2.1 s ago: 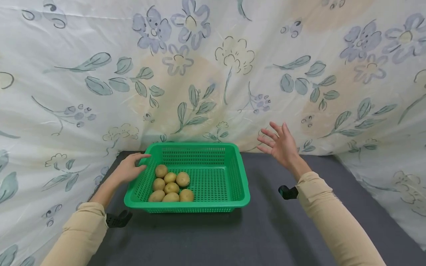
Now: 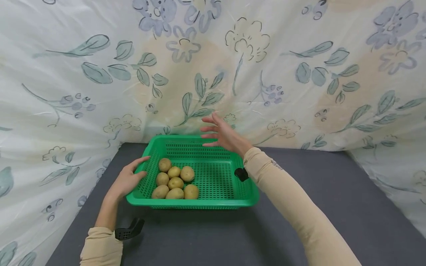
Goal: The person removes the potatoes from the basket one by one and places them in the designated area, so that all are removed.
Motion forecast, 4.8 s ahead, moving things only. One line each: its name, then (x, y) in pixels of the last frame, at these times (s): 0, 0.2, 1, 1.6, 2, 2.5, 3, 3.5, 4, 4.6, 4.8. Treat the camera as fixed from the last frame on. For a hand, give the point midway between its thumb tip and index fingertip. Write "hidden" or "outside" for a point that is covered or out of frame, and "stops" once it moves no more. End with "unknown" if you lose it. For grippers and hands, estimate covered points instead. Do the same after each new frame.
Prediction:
yellow potato: (188, 174) (188, 174) (188, 174) (188, 174) (188, 174) (187, 175) (188, 175) (198, 158) (212, 140) (233, 129) (242, 129)
right hand: (208, 116) (202, 122) (192, 144) (185, 160) (183, 168) (183, 172) (184, 171) (196, 155) (211, 136) (234, 124) (243, 124)

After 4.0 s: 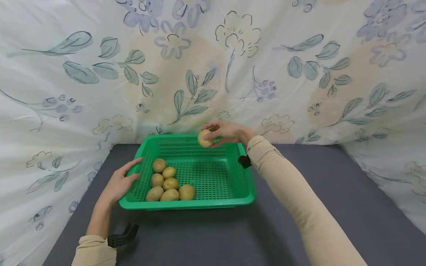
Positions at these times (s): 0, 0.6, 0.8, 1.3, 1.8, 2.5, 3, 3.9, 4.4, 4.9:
yellow potato: (206, 138) (227, 127) (236, 127) (258, 136) (263, 156) (267, 163) (267, 163) (261, 164) stops
right hand: (204, 135) (227, 121) (236, 121) (259, 131) (264, 151) (266, 160) (265, 160) (260, 160) (263, 154) (271, 135)

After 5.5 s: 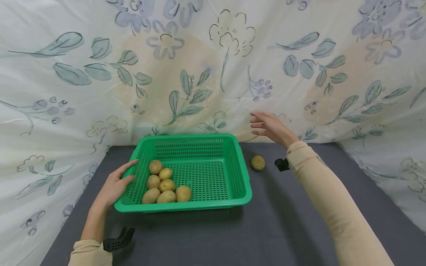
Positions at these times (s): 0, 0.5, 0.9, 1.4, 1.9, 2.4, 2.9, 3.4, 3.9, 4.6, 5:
right hand: (254, 113) (232, 108) (216, 112) (199, 120) (180, 133) (166, 144) (160, 148) (157, 155) (154, 161) (151, 165) (151, 166)

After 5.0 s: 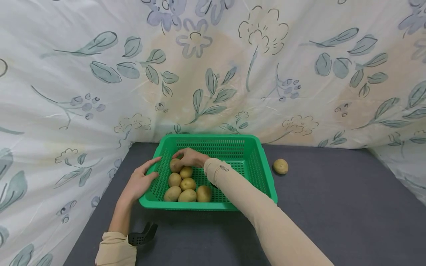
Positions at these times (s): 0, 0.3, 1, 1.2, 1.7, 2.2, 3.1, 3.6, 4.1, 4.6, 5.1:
brownish potato: (176, 166) (178, 162) (191, 150) (198, 145) (214, 133) (237, 125) (278, 133) (293, 146) (298, 159) (298, 163) (299, 165)
right hand: (172, 164) (175, 160) (190, 146) (196, 141) (213, 127) (238, 121) (280, 129) (296, 142) (299, 155) (299, 159) (299, 161)

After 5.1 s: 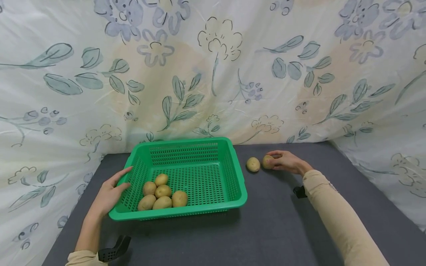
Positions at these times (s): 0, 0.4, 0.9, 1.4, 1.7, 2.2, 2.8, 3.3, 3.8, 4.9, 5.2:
right hand: (269, 159) (271, 158) (271, 157) (276, 151) (282, 144) (285, 129) (278, 120) (267, 116) (252, 115) (217, 128) (207, 135)

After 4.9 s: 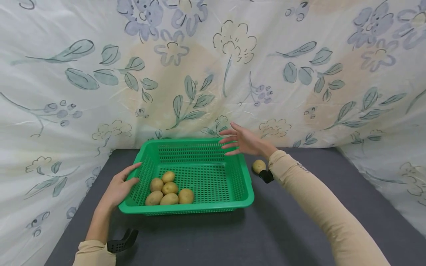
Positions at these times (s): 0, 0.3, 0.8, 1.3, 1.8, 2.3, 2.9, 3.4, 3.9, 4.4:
right hand: (226, 128) (217, 135) (209, 138) (192, 145) (180, 162) (179, 179) (181, 193) (182, 195) (182, 197) (185, 193)

